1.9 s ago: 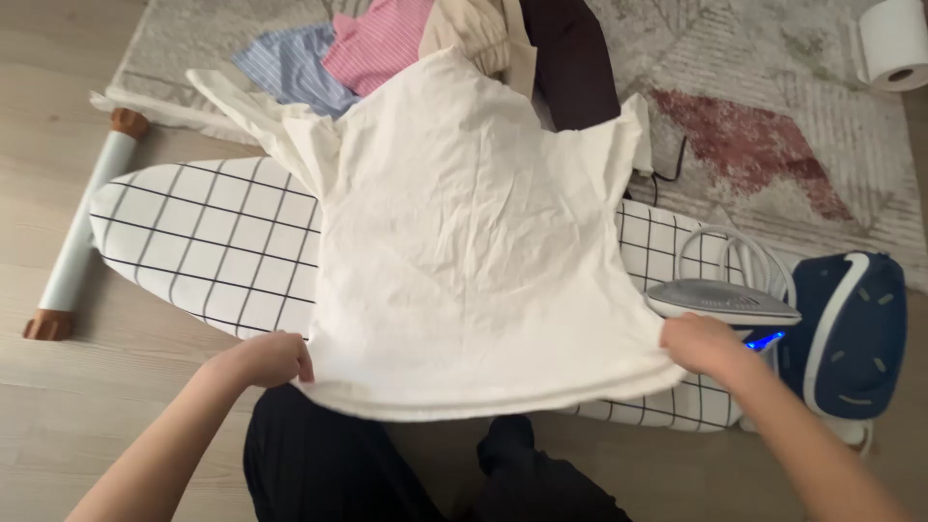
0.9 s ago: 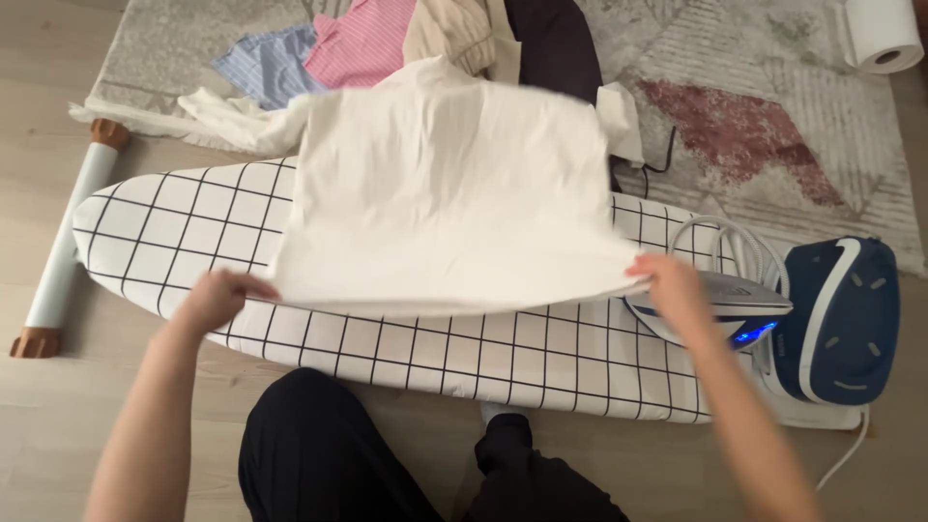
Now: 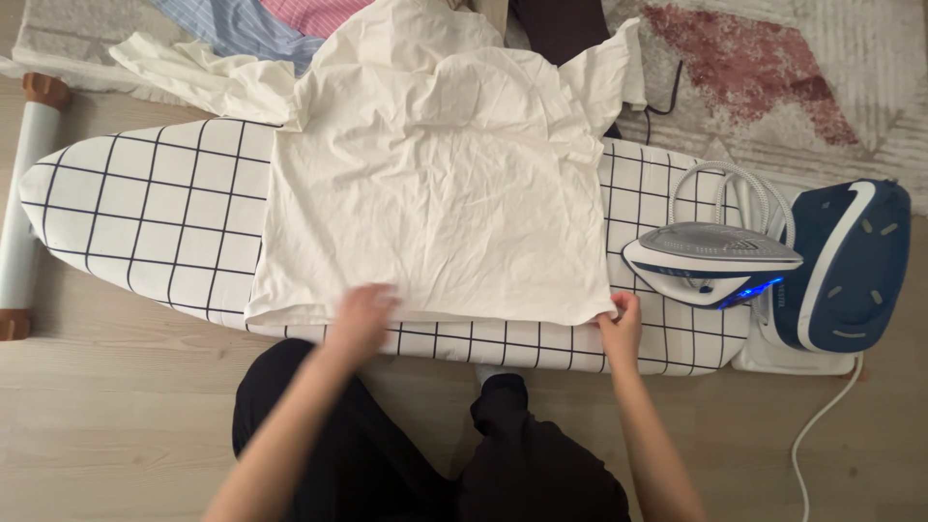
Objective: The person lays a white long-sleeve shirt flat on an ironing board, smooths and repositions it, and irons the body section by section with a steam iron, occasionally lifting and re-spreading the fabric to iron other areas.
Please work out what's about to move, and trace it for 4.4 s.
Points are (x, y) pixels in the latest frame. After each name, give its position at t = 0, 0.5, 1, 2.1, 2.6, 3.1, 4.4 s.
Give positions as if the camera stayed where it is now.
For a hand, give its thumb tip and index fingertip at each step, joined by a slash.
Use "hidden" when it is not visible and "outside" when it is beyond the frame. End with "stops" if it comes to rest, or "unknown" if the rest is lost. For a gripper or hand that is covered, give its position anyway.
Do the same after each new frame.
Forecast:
left hand: (375, 322)/(396, 300) (474, 311)/(489, 287) (353, 336)/(361, 326) (338, 254)/(320, 221) (283, 256)/(269, 250) (268, 231)/(254, 240) (452, 254)/(447, 223)
right hand: (600, 309)/(615, 295) (636, 319)/(621, 309) (624, 321)/(612, 313) (519, 250)/(525, 225) (578, 244)/(596, 224) (587, 214)/(598, 186) (459, 251)/(461, 219)

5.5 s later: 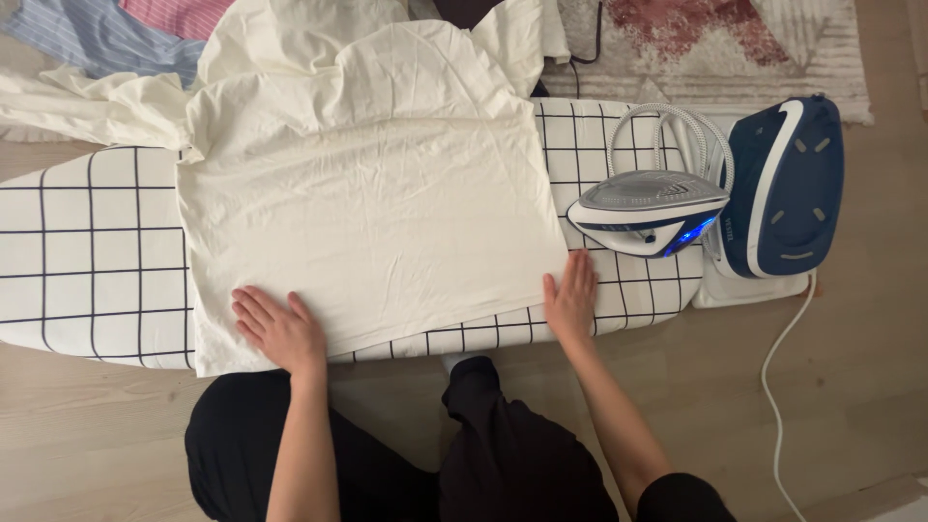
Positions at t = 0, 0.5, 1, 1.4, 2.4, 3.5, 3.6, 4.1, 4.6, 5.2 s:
blue and white steam iron: (648, 212) (648, 212) (429, 228) (391, 234) (395, 210) (457, 199) (462, 187) (507, 318) (517, 198) (491, 311)
left hand: (293, 293)/(246, 289) (422, 303)/(386, 267) (426, 329)/(382, 290) (382, 295)/(349, 268) (266, 303)/(246, 284) (279, 296)/(242, 283) (280, 296)/(243, 282) (276, 295)/(244, 280) stops
right hand: (546, 276)/(578, 250) (640, 236)/(658, 220) (451, 218)/(443, 192) (390, 230)/(421, 212) (383, 199)/(424, 180) (448, 176)/(476, 165) (452, 157)/(481, 148) (506, 327)/(545, 314) (524, 147)/(537, 182) (484, 293)/(509, 303)

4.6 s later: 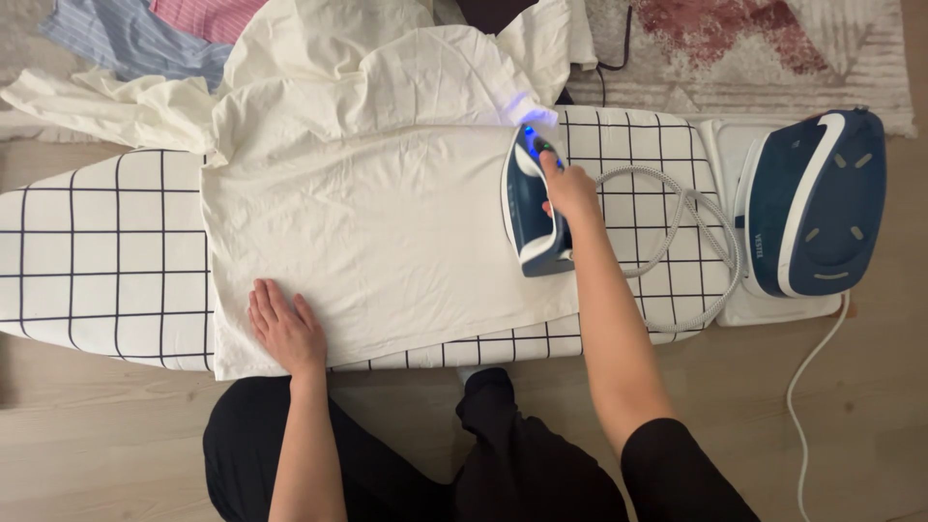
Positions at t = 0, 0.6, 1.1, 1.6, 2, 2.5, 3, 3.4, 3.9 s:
blue and white steam iron: (538, 200) (516, 309) (546, 211) (443, 234) (417, 245) (536, 232) (505, 224) (415, 303) (391, 237)
left hand: (297, 295)/(265, 279) (290, 294)/(259, 279) (280, 291)/(245, 276) (272, 294)/(233, 280) (271, 296)/(230, 283) (272, 296)/(231, 284) (270, 298)/(230, 286) (268, 299)/(228, 286) (236, 321)/(223, 290)
right hand: (544, 151)/(556, 186) (503, 294)/(526, 305) (552, 158)/(556, 199) (427, 189)/(449, 224) (402, 220)/(423, 231) (543, 204)/(549, 226) (503, 203)/(521, 218) (411, 330)/(424, 307) (372, 225)/(397, 225)

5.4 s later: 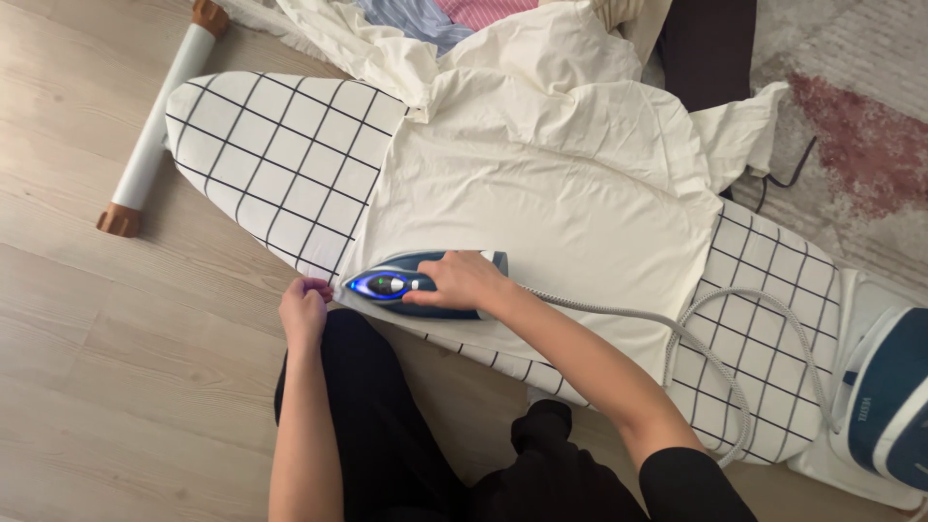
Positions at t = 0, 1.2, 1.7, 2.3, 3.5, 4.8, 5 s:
blue and white steam iron: (428, 286) (478, 224) (456, 228) (452, 223) (565, 218) (599, 326) (596, 319)
left hand: (312, 293)/(324, 283) (328, 289)/(324, 288) (327, 292)/(323, 291) (327, 298)/(324, 297) (425, 275)/(408, 243) (393, 261)/(355, 248) (392, 259)/(360, 247)
right hand: (407, 303)/(432, 285) (461, 208)/(482, 210) (439, 219)/(461, 217) (431, 216)/(456, 216) (562, 196)/(575, 210) (596, 341)/(599, 324) (591, 344)/(596, 328)

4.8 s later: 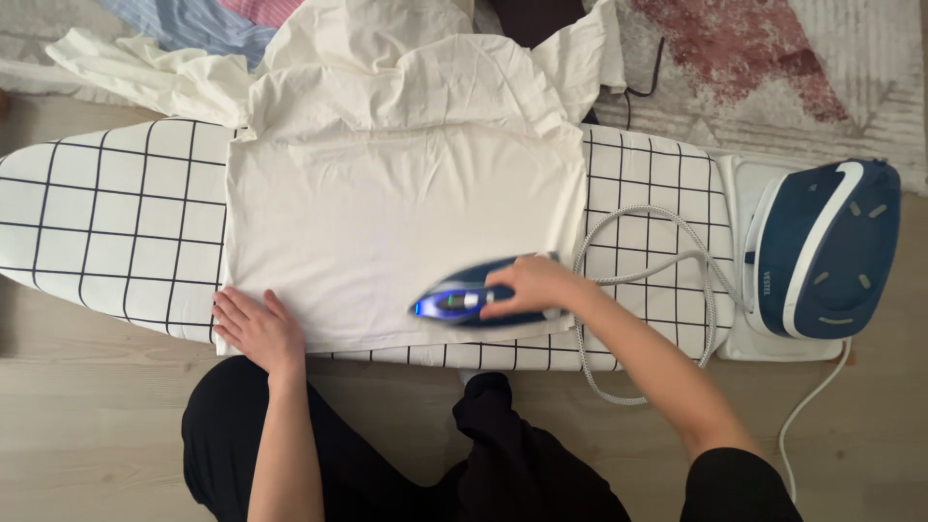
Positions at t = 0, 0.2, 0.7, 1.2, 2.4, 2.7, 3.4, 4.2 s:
blue and white steam iron: (487, 294) (483, 289) (485, 212) (479, 258) (451, 214) (454, 200) (473, 219) (387, 213)
left hand: (268, 291)/(223, 290) (266, 290)/(229, 287) (269, 293)/(231, 286) (252, 291)/(236, 284) (244, 301)/(232, 292) (228, 305)/(229, 295) (215, 319)/(226, 301) (224, 317)/(229, 301)
right hand: (484, 311)/(490, 291) (480, 316)/(489, 296) (470, 199)/(488, 205) (467, 247)/(486, 245) (430, 205)/(447, 197) (436, 179)/(457, 182) (464, 209)/(480, 200) (360, 212)/(388, 193)

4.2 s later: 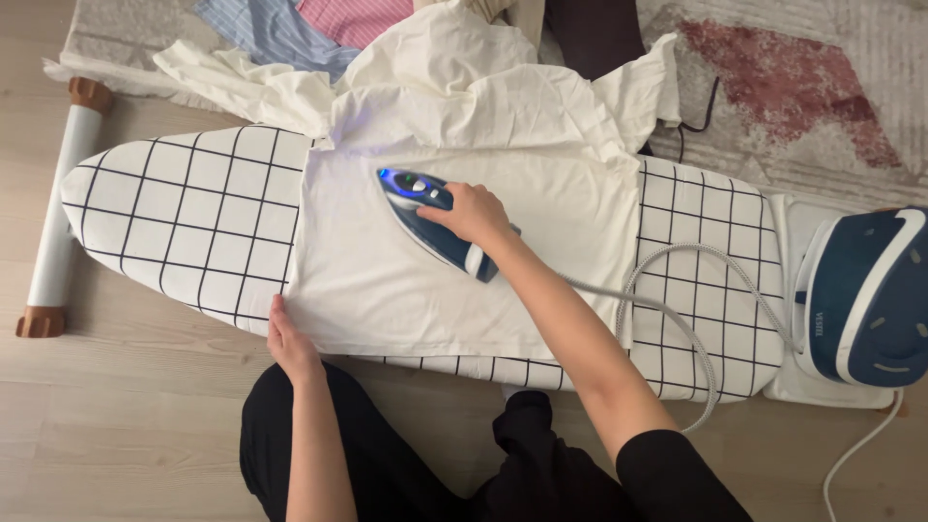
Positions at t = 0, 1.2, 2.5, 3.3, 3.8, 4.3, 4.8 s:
blue and white steam iron: (439, 222) (441, 230) (482, 214) (471, 223) (443, 259) (399, 231) (399, 253)
left hand: (275, 311)/(278, 296) (273, 313)/(273, 298) (507, 257)/(499, 255) (400, 279)/(390, 259) (363, 293)/(319, 278) (298, 314)/(290, 291) (293, 316)/(294, 310)
right hand: (416, 219)/(441, 203) (453, 269)/(473, 241) (488, 269)/(508, 249) (475, 237)/(493, 218) (428, 253)/(451, 246) (369, 221)/(407, 210) (369, 256)/(401, 237)

